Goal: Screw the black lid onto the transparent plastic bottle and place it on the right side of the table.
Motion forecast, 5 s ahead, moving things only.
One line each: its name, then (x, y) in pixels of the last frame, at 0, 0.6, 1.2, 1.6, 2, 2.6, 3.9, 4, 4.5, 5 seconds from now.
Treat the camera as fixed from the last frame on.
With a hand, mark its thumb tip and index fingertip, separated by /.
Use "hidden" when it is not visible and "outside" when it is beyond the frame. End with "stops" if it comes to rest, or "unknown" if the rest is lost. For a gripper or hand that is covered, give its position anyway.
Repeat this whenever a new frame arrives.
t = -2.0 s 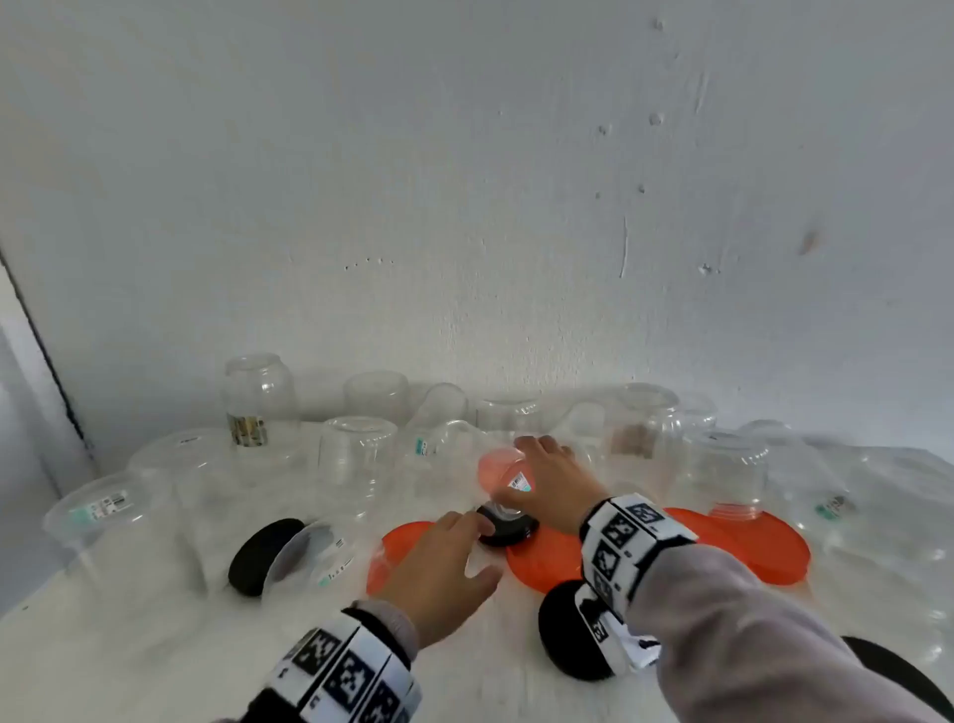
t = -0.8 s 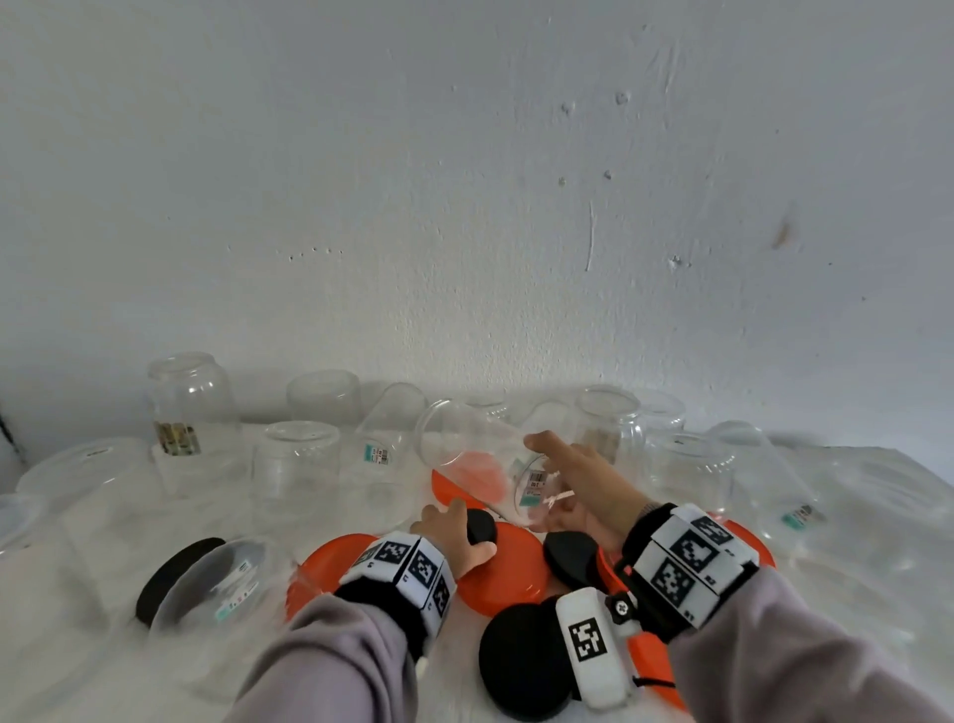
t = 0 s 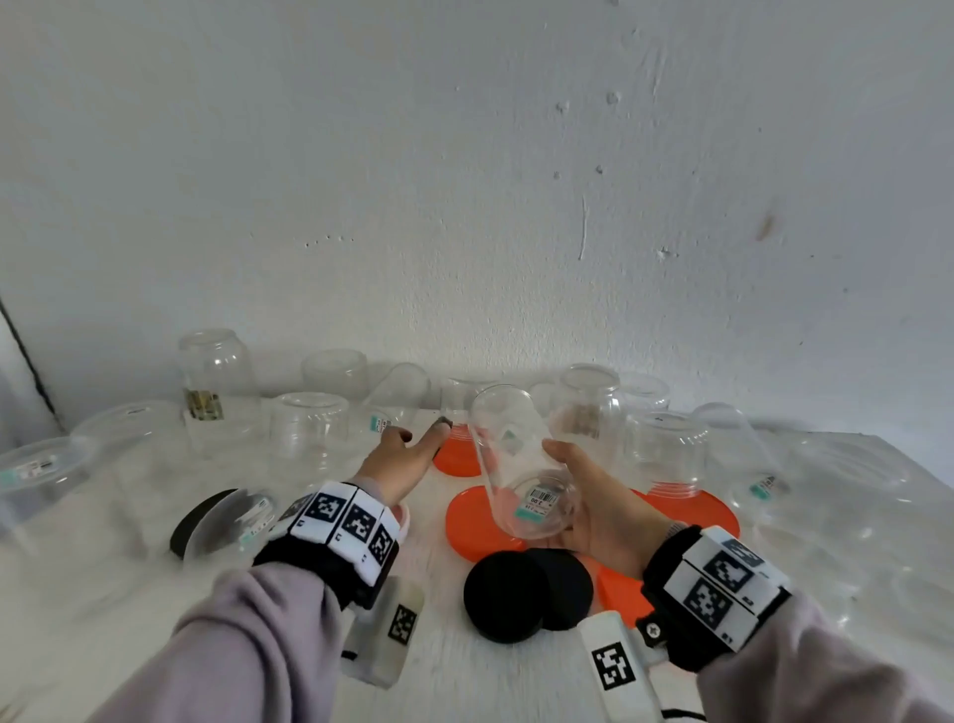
black screw lid: (441, 426) (420, 398) (422, 430) (447, 460) (444, 468) (438, 470) stops
transparent plastic bottle: (522, 462) (454, 516) (437, 537) (442, 548) (442, 550) stops
left hand: (445, 422)/(412, 436) (435, 392)/(398, 384) (447, 439)/(408, 396) (471, 487)/(437, 406) (472, 500)/(434, 407) (470, 549)/(434, 459) stops
right hand: (538, 450)/(508, 477) (433, 598)/(457, 513) (426, 596)/(449, 479) (429, 588)/(442, 469) (426, 591)/(452, 473) (429, 509)/(410, 420) (402, 517)/(410, 453) (394, 515)/(423, 455) (407, 515)/(397, 447) (402, 516)/(403, 451)

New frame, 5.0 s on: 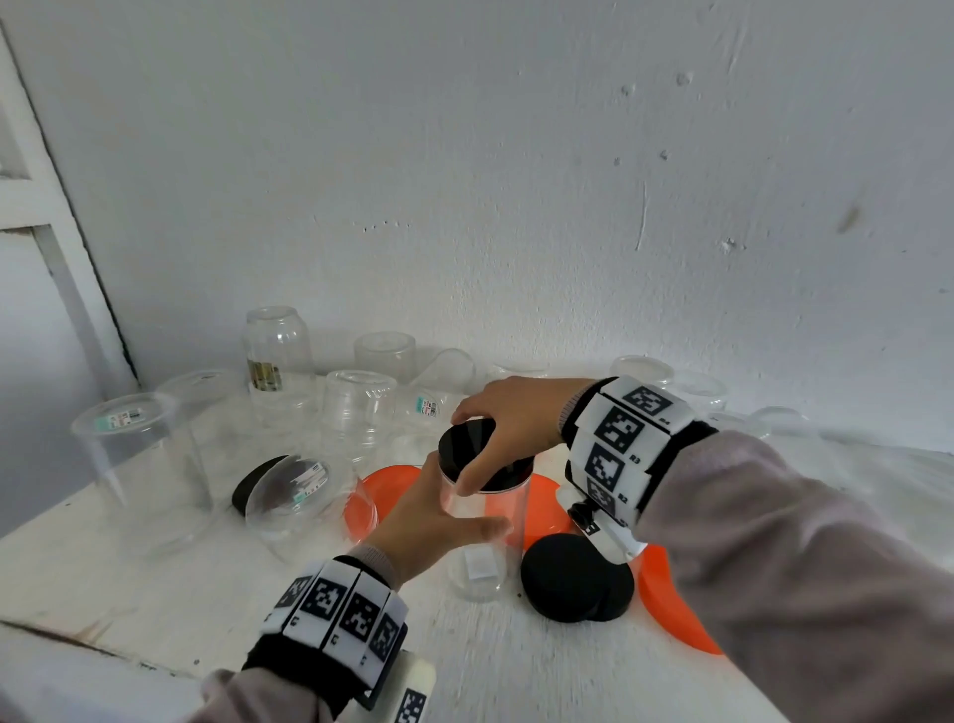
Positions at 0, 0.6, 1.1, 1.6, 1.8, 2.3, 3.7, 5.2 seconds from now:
right hand: (447, 488)/(450, 428) (439, 485)/(464, 430) (440, 487)/(467, 430) (434, 481)/(468, 432) (466, 494)/(444, 419) (455, 491)/(448, 418) (440, 481)/(477, 443) (447, 480)/(474, 424)

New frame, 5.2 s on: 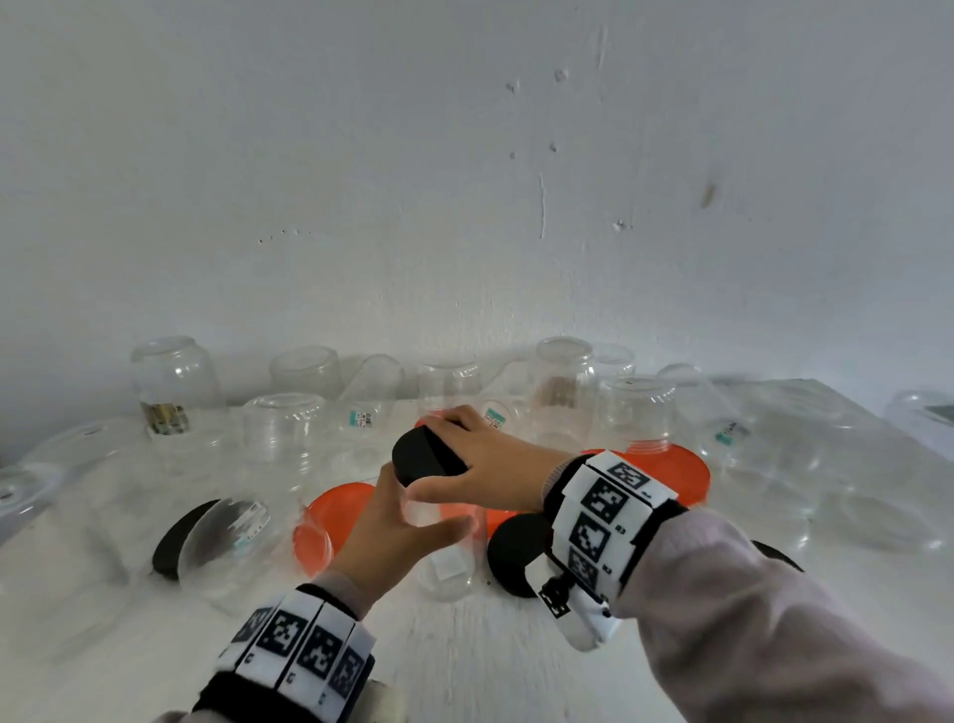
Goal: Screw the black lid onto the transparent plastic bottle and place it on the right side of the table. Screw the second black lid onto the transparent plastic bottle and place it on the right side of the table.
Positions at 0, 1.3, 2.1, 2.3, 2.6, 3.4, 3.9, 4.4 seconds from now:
black screw lid: (431, 459) outside (841, 328) (827, 326) stops
transparent plastic bottle: (441, 534) (923, 320) (825, 369) (817, 367) stops
black screw lid: (519, 555) (542, 548) (544, 549) (544, 548) (527, 545) (511, 523) (427, 492) (380, 445)
transparent plastic bottle: (912, 462) (912, 462) (912, 462) (912, 462) (912, 462) (942, 486) (638, 485) (480, 500)
left hand: (474, 522)/(434, 446) (574, 563)/(546, 496) (581, 571)/(554, 505) (587, 560)/(544, 495) (572, 551)/(530, 486) (565, 532)/(521, 466) (450, 461)/(458, 446) (395, 407)/(401, 395)
right hand: (405, 489)/(420, 428) outside (844, 353)/(846, 337) (847, 353)/(839, 331) (861, 355)/(850, 338) (949, 467)/(896, 409) (721, 467)/(713, 462) (530, 524)/(519, 538)

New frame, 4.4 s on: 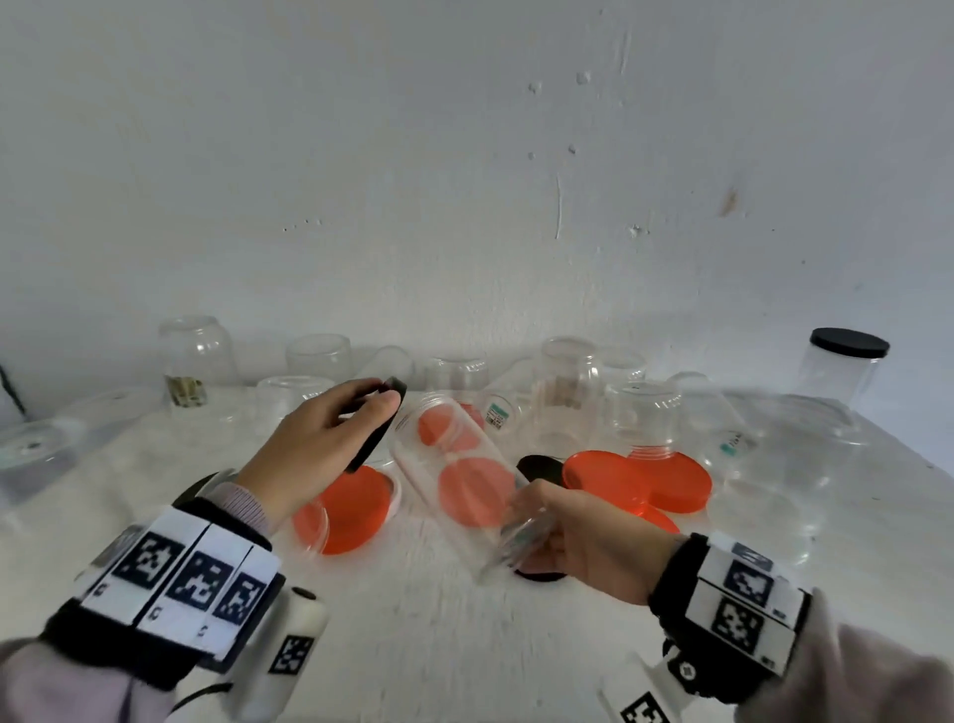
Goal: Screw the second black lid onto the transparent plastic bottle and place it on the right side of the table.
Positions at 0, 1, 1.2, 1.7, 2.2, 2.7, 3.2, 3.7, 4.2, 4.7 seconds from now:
black screw lid: (374, 423) (412, 428) (432, 435) (436, 441) (426, 448) stops
transparent plastic bottle: (470, 486) (436, 520) (435, 523) stops
left hand: (389, 386)/(398, 377) (447, 443)/(421, 381) (460, 459)/(449, 396) (465, 473)/(438, 380) (453, 526)/(430, 438) stops
right hand: (511, 509)/(500, 522) (413, 554)/(435, 441) (415, 547)/(435, 436) (420, 553)/(443, 444) (408, 476)/(396, 389) (416, 488)/(380, 429) (428, 491)/(376, 437) (389, 494)/(386, 432) (393, 490)/(386, 431) (406, 483)/(379, 428)

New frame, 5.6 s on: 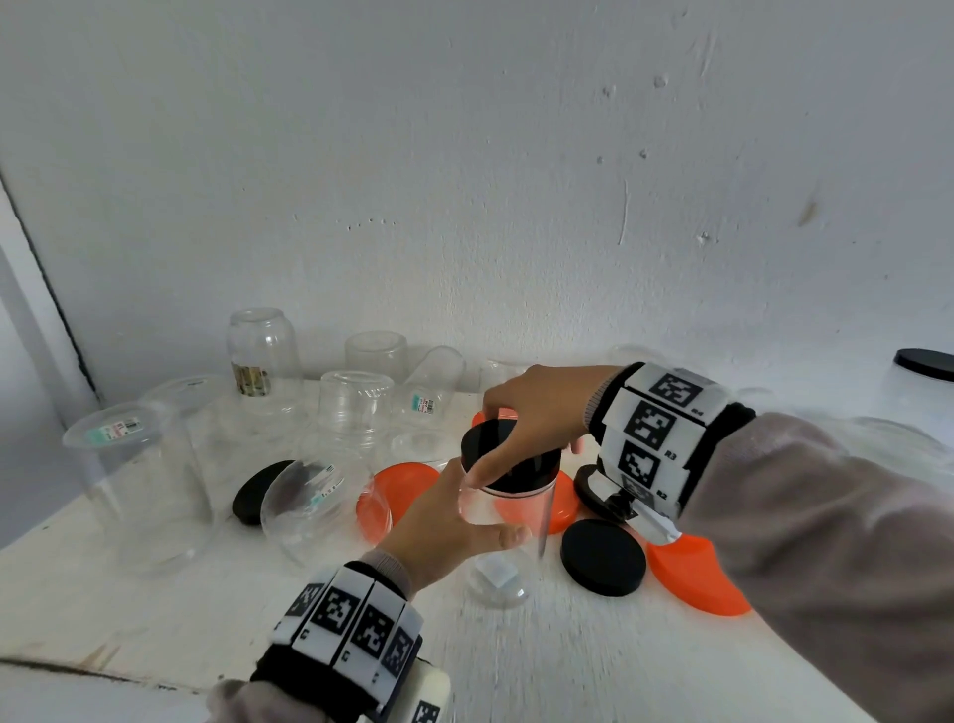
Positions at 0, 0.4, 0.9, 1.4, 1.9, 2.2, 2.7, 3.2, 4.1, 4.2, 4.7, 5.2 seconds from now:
right hand: (465, 481)/(484, 429) (463, 488)/(486, 436) (474, 493)/(471, 434) (480, 494)/(461, 434) (489, 492)/(457, 433) (483, 496)/(461, 428) (484, 499)/(466, 429) (467, 490)/(484, 434) (477, 489)/(465, 433) (461, 480)/(476, 431) (466, 482)/(474, 428) (471, 489)/(481, 429)

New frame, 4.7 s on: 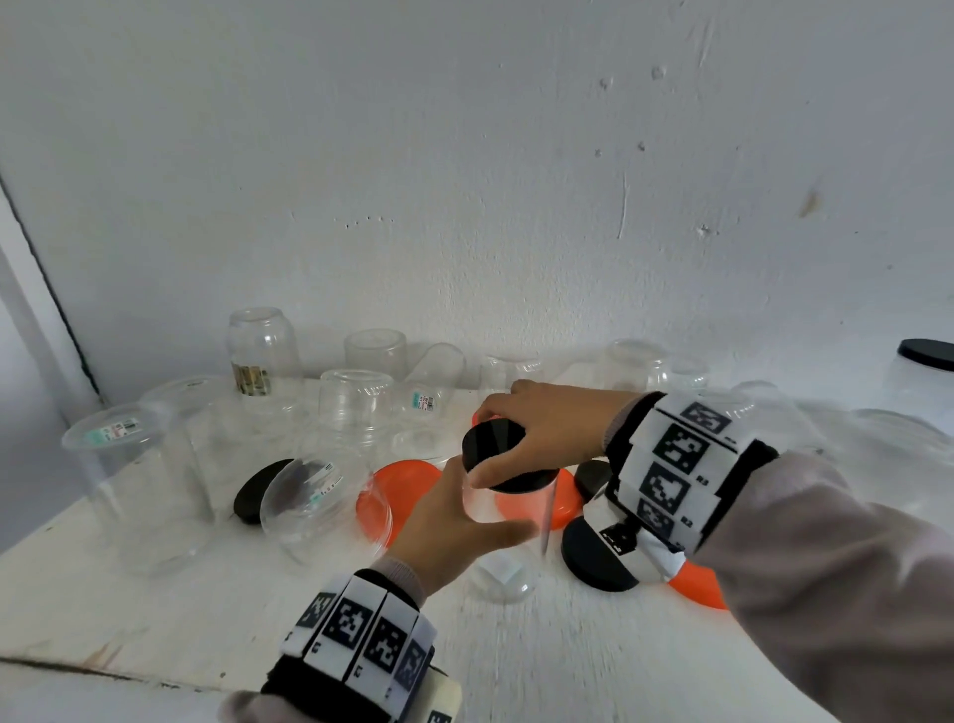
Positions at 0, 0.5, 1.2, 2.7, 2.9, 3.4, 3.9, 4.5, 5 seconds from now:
black screw lid: (508, 455) (508, 456) (506, 456) (504, 453) (519, 453) (898, 362) outside (878, 353) (852, 343)
transparent plastic bottle: (504, 532) (504, 531) (503, 532) (505, 531) (513, 529) (783, 410) (930, 351) (865, 391) (842, 386)
left hand: (535, 520)/(494, 447) (534, 519)/(494, 445) (535, 520)/(492, 447) (535, 523)/(498, 453) (542, 536)/(509, 451) (597, 554)/(570, 484) (635, 555)/(597, 480) (625, 560)/(590, 492) (624, 563)/(591, 495)
right hand: (463, 480)/(473, 426) (469, 487)/(479, 426) (465, 479)/(469, 424) (473, 468)/(473, 421) (489, 477)/(491, 419) (877, 394)/(869, 309) outside (864, 379)/(867, 328) (849, 363)/(854, 347)

